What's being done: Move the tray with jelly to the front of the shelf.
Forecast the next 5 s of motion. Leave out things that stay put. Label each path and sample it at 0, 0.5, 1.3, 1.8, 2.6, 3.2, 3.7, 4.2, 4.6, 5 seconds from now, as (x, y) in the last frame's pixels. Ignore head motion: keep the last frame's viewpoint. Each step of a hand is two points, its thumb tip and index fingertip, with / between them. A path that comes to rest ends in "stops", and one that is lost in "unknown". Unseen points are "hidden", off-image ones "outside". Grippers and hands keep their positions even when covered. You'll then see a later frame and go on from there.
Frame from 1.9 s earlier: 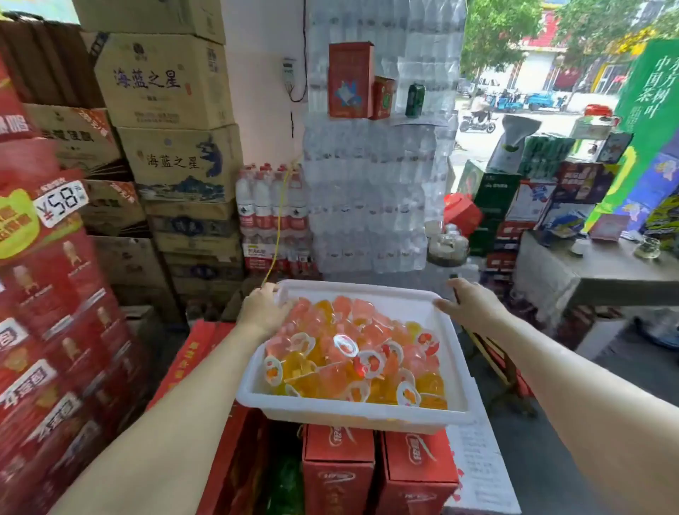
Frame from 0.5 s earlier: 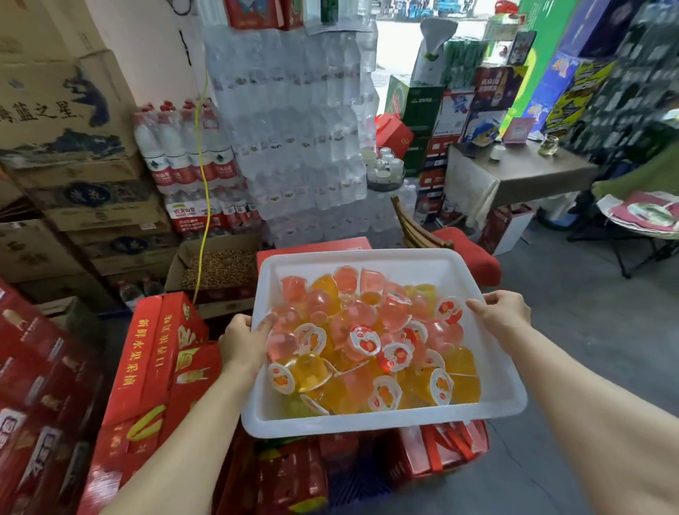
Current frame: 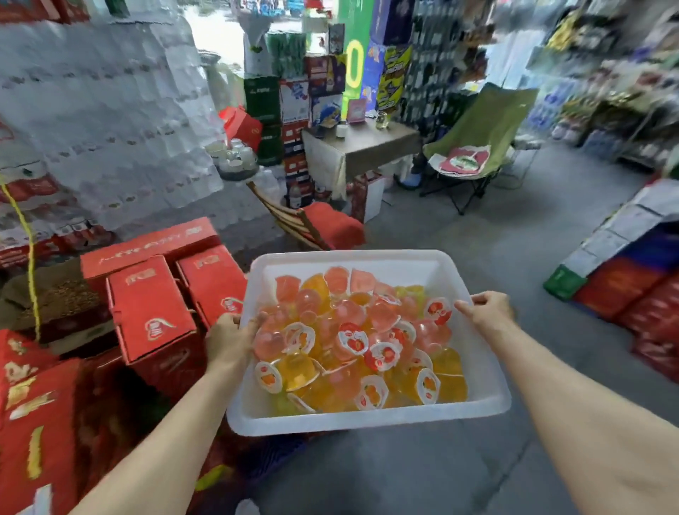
white plastic tray of jelly cups: (363, 340) (491, 415) (658, 405) outside outside outside outside outside outside outside
left hand: (265, 311)/(249, 328) (429, 333)/(412, 345) (628, 316)/(608, 313) outside outside outside outside outside outside outside
right hand: (453, 300)/(464, 305) (621, 441)/(638, 458) outside outside outside outside outside outside outside outside

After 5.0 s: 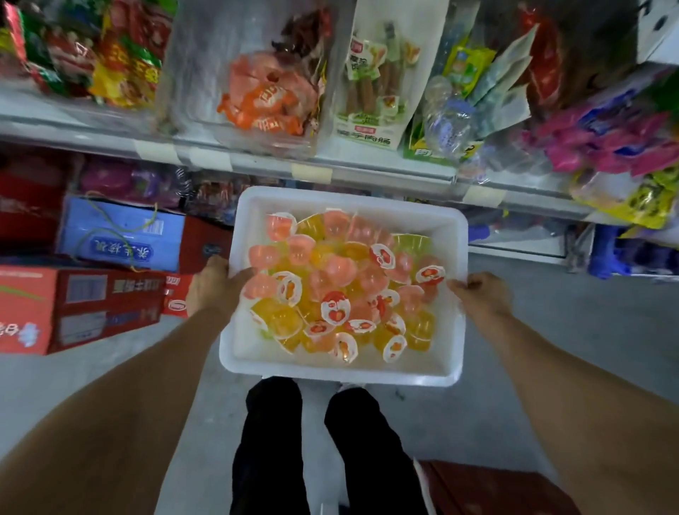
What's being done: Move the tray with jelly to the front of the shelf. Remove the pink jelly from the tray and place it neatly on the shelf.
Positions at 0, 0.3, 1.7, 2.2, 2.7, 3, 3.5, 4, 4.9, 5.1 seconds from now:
pink jelly cup: (335, 309) (335, 309) (339, 312) (337, 304) (370, 248) (557, 49) hidden hidden hidden hidden
pink jelly cup: (372, 280) (372, 280) (370, 283) (385, 278) (478, 231) hidden hidden hidden hidden hidden
left hand: (253, 268)/(229, 276) (258, 272)/(236, 280) (349, 334)/(337, 288) (361, 322)/(339, 298) (412, 279)/(384, 245) outside/(620, 72) unknown
right hand: (446, 280)/(458, 290) (445, 279)/(458, 286) (355, 296)/(366, 266) (375, 270)/(387, 257) (489, 222)/(504, 183) unknown

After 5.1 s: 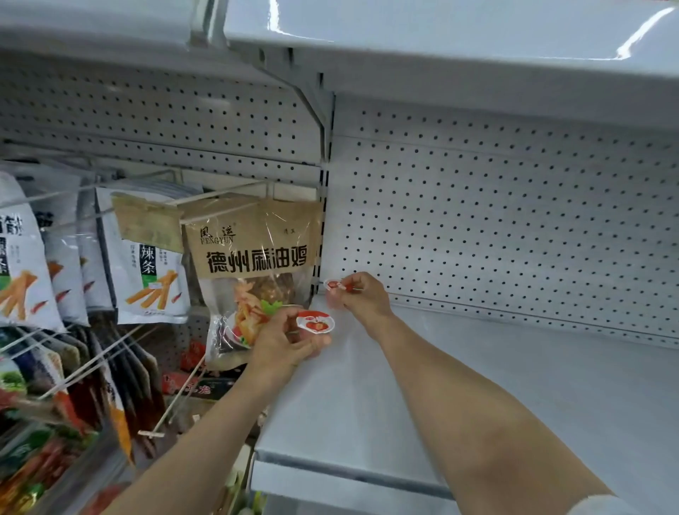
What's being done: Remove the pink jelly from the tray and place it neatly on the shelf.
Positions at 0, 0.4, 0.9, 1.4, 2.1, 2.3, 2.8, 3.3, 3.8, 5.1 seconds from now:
pink jelly cup: (314, 325) (325, 311) (338, 293) stops
pink jelly cup: (337, 292) (340, 289) (364, 298) (380, 294) (375, 295) (374, 298) (368, 297) stops
left hand: (328, 339)/(310, 313) (337, 326)/(323, 304) (366, 291)/(347, 279) (346, 299)/(348, 283) (350, 305)/(348, 283) (347, 298)/(341, 266) (257, 297)/(248, 267) (95, 400)/(103, 359) (94, 514)/(94, 487) outside
right hand: (327, 289)/(341, 285) (343, 273)/(347, 270) (368, 289)/(364, 282) (371, 290)/(377, 283) (367, 297)/(374, 283) (374, 282)/(386, 259) (296, 291)/(318, 258) (127, 412)/(179, 359) outside/(154, 482) outside

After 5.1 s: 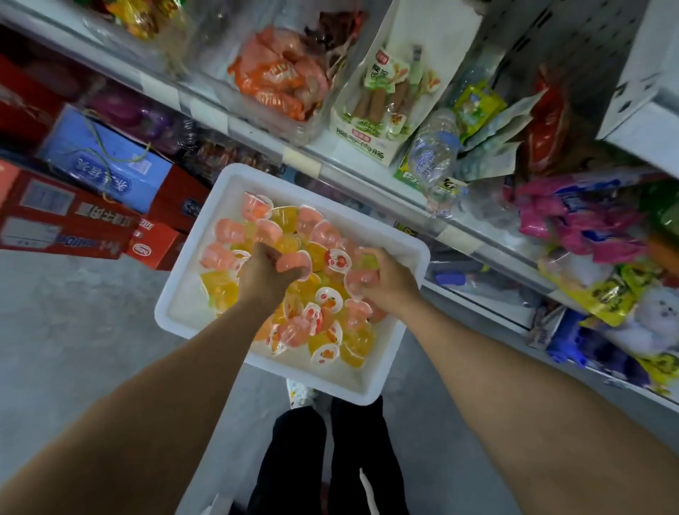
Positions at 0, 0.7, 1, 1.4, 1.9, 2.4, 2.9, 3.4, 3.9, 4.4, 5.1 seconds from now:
left hand: (307, 265)/(280, 255) outside unknown

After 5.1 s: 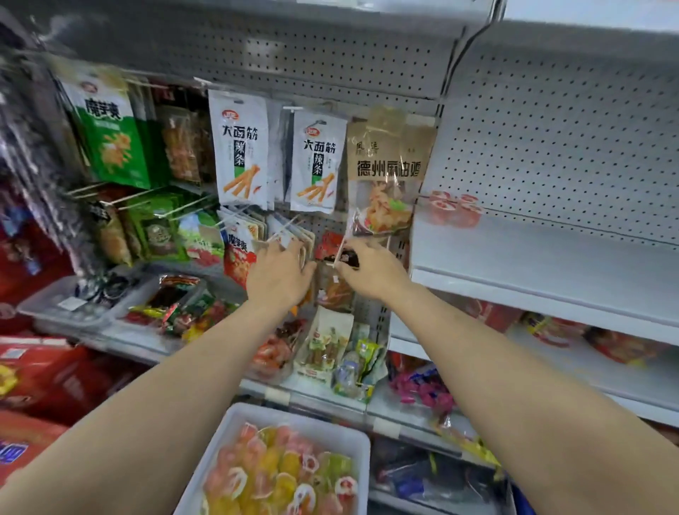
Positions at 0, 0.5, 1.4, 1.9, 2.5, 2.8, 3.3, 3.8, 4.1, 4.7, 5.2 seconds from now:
pink jelly cup: hidden hidden outside (290, 506) (327, 354) (372, 282) (419, 226) (430, 212) (446, 206) (451, 218) (451, 219)
pink jelly cup: (310, 463) (310, 463) (306, 459) (306, 441) (349, 299) (409, 227) (454, 223) (449, 219) (468, 204) (491, 217) (483, 222)
left hand: (313, 260)/(300, 245) (297, 367)/(285, 357) outside/(283, 506) (302, 486)/(286, 483) (335, 356)/(322, 346) (380, 282)/(371, 270) (429, 232)/(416, 214) (440, 218)/(425, 200) (469, 207)/(450, 200) (455, 227)/(454, 215) (453, 230)/(453, 215)
right hand: (336, 261)/(346, 242) (330, 362)/(337, 349) (298, 469)/(305, 459) (300, 452)/(308, 438) (336, 301)/(345, 295) (397, 220)/(406, 221) (441, 222)/(453, 219) (440, 211)/(449, 211) (467, 190)/(461, 197) (480, 219)/(487, 214) (471, 225)/(480, 221)

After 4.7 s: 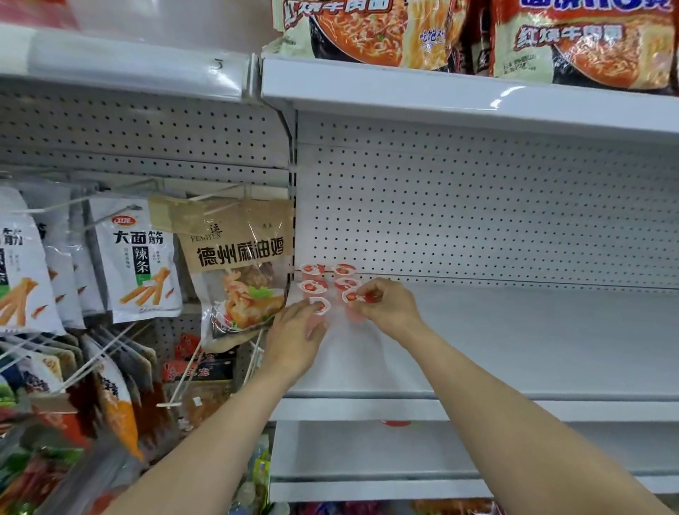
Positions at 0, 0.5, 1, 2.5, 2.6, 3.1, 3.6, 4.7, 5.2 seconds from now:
pink jelly cup: (359, 304) (354, 308) (347, 312) (347, 312) (347, 312) (347, 312) (347, 312) (347, 312) hidden
pink jelly cup: outside outside outside outside outside outside outside outside (289, 349)
left hand: (323, 320)/(322, 301) (321, 322)/(321, 301) (298, 311)/(291, 275) outside outside outside outside outside (210, 446)/(192, 431)
right hand: (349, 306)/(356, 297) (344, 311)/(354, 303) (334, 289)/(342, 262) outside outside outside outside outside (265, 358)/(280, 339)

